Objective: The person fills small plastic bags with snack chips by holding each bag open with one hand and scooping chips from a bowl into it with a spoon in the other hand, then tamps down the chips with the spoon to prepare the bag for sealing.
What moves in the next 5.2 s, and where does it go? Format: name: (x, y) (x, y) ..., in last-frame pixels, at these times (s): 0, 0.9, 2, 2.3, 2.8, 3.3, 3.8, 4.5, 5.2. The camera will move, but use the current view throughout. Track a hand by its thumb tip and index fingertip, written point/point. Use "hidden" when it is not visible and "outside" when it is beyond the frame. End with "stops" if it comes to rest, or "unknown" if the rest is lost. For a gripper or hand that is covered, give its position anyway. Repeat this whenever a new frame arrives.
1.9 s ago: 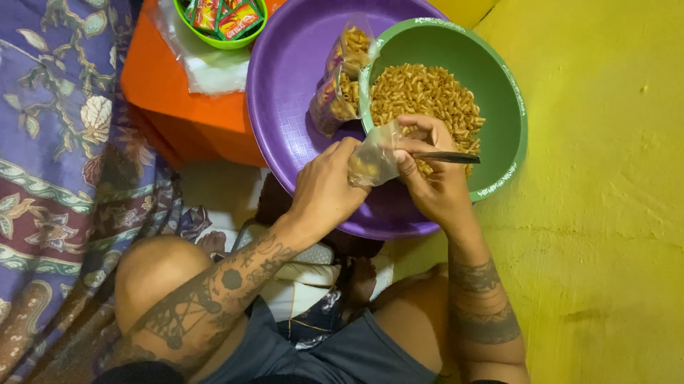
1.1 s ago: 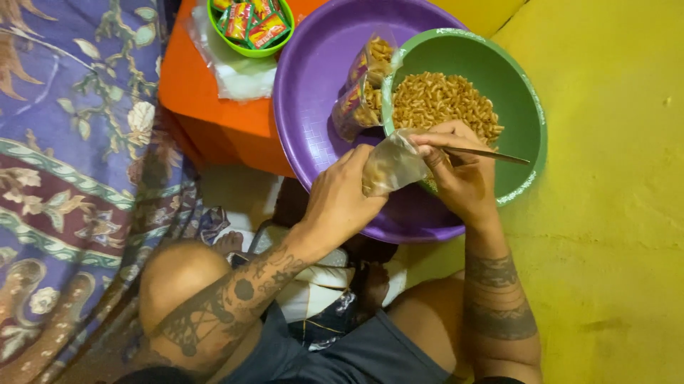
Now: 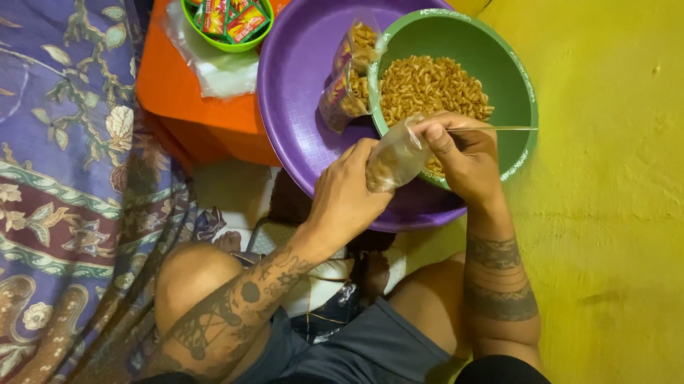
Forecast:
metal spoon: (457, 130) (459, 138) (451, 142) (443, 143) (444, 144) (448, 141) (454, 139) (441, 141) (452, 139)
right hand: (425, 125)/(410, 131) (435, 132)/(417, 138) (424, 140)/(412, 142) (413, 143)/(403, 145) (416, 145)/(402, 148) (422, 141)/(406, 141) (430, 133)/(412, 133) (421, 139)/(400, 139) (428, 132)/(408, 131)

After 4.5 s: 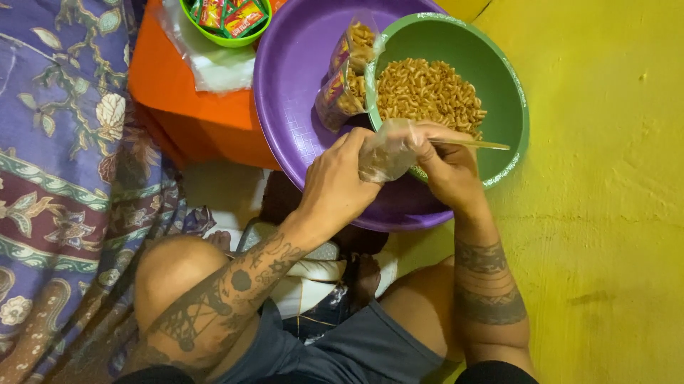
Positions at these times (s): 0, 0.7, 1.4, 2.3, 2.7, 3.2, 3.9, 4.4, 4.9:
right hand: (418, 137)/(397, 138) (424, 131)/(405, 130) (419, 134)/(401, 136) (415, 138)/(400, 137) (419, 137)/(401, 138) (419, 140)/(399, 136) (430, 132)/(408, 132) (430, 133)/(409, 131) (419, 140)/(401, 140)

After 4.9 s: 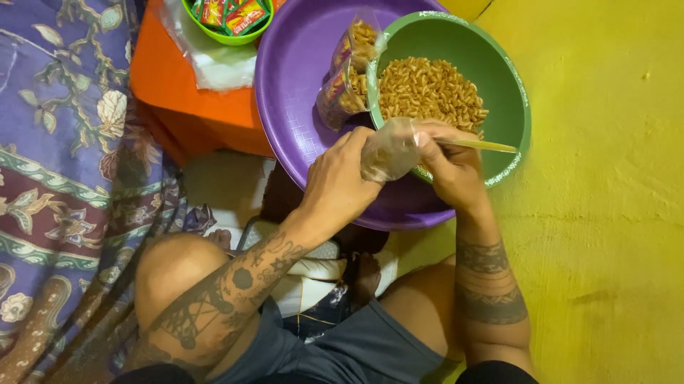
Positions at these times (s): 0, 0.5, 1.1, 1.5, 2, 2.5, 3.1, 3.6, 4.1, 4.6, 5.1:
metal spoon: (444, 141) (442, 140) (438, 142) (431, 143) (435, 141) (431, 143) (433, 143) (426, 149) (429, 146) (430, 146) (436, 145)
right hand: (420, 138)/(401, 138) (416, 140)/(400, 139) (410, 142)/(398, 146) (403, 140)/(391, 143) (410, 139)/(395, 141) (405, 144)/(398, 154) (400, 139)/(394, 153) (392, 148)/(385, 153) (396, 141)/(386, 147) (396, 144)/(388, 148) (405, 141)/(392, 146)

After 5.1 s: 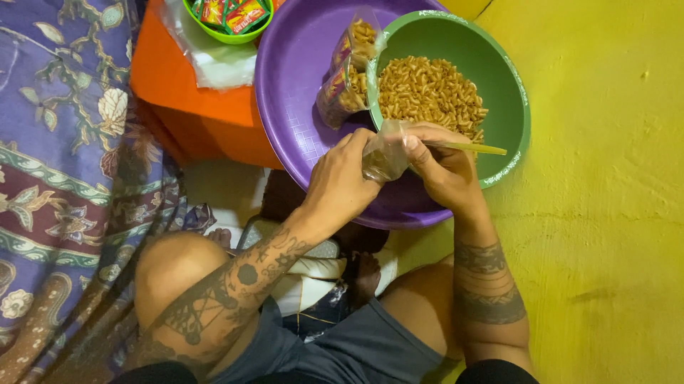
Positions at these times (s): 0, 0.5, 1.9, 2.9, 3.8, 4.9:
small clear plastic bag: (386, 151) (386, 154) (386, 155) (388, 154) (401, 156) (399, 158)
metal spoon: (436, 144) (431, 145) (429, 145) (428, 144) (457, 144) (446, 144)
right hand: (406, 140)/(392, 144) (398, 142)/(388, 145) (399, 144)/(387, 147) (400, 150)/(394, 151) (434, 150)/(420, 144) (419, 150)/(406, 145)

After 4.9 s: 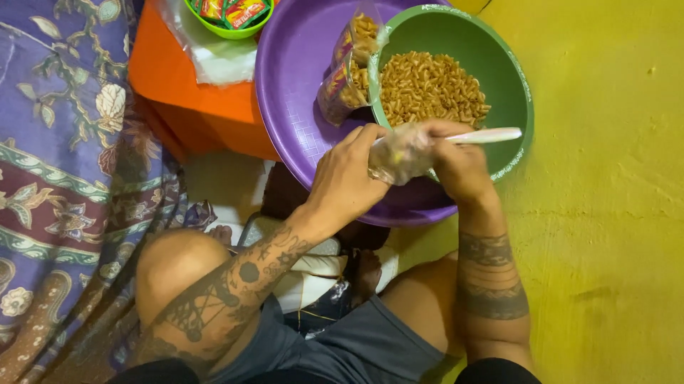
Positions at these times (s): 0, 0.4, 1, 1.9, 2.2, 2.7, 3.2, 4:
small clear plastic bag: (401, 155) (409, 158) (395, 158) (399, 150) (389, 149) (366, 103) (371, 107) (382, 126)
metal spoon: (449, 140) (463, 137) (438, 144) (448, 135) (486, 121) (495, 107) (491, 103) (483, 100)
left hand: (387, 173)/(388, 140) (383, 173)/(389, 141) (385, 172)/(389, 142) (389, 168)/(388, 144) (388, 167)/(379, 151) (360, 131)/(350, 110) (374, 137)/(352, 115) (382, 152)/(363, 127)
right hand: (421, 146)/(408, 141) (451, 145)/(428, 139) (418, 150)/(401, 148) (425, 137)/(411, 128) (472, 118)/(436, 98) (505, 107)/(502, 103) (487, 97)/(474, 103) (483, 95)/(466, 100)

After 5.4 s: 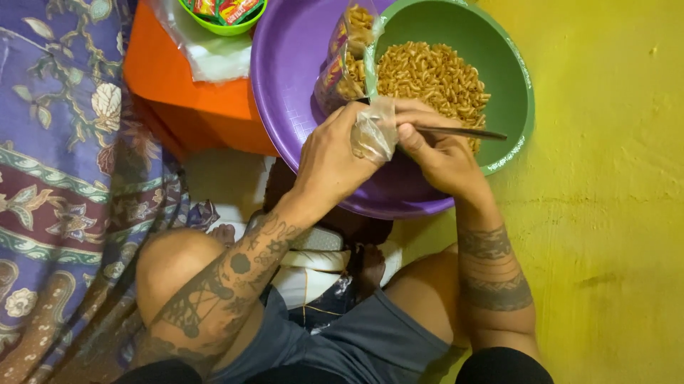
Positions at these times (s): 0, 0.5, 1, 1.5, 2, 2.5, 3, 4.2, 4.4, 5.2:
small clear plastic bag: (374, 131) (382, 131) (384, 120) (384, 132) (381, 143) (387, 140) (376, 141) (378, 142) (378, 142) (375, 148)
metal spoon: (433, 130) (454, 118) (461, 88) (434, 132) (422, 137) (421, 133) (448, 95) (483, 95) (485, 93) (442, 105)
left hand: (382, 149)/(371, 120) (372, 156)/(366, 132) (374, 148)/(364, 127) (380, 158)/(372, 134) (364, 147)/(371, 130) (358, 147)/(375, 152) (347, 144)/(368, 126) (359, 138)/(373, 121) (362, 139)/(372, 121) (361, 144)/(369, 118)
right hand: (393, 129)/(379, 125) (415, 110)/(404, 108) (458, 92)/(447, 72) (402, 133)/(398, 124) (390, 136)/(388, 126) (394, 135)/(393, 120) (450, 89)/(435, 72) (483, 87)/(469, 93) (489, 80)/(473, 87) (436, 92)/(423, 93)

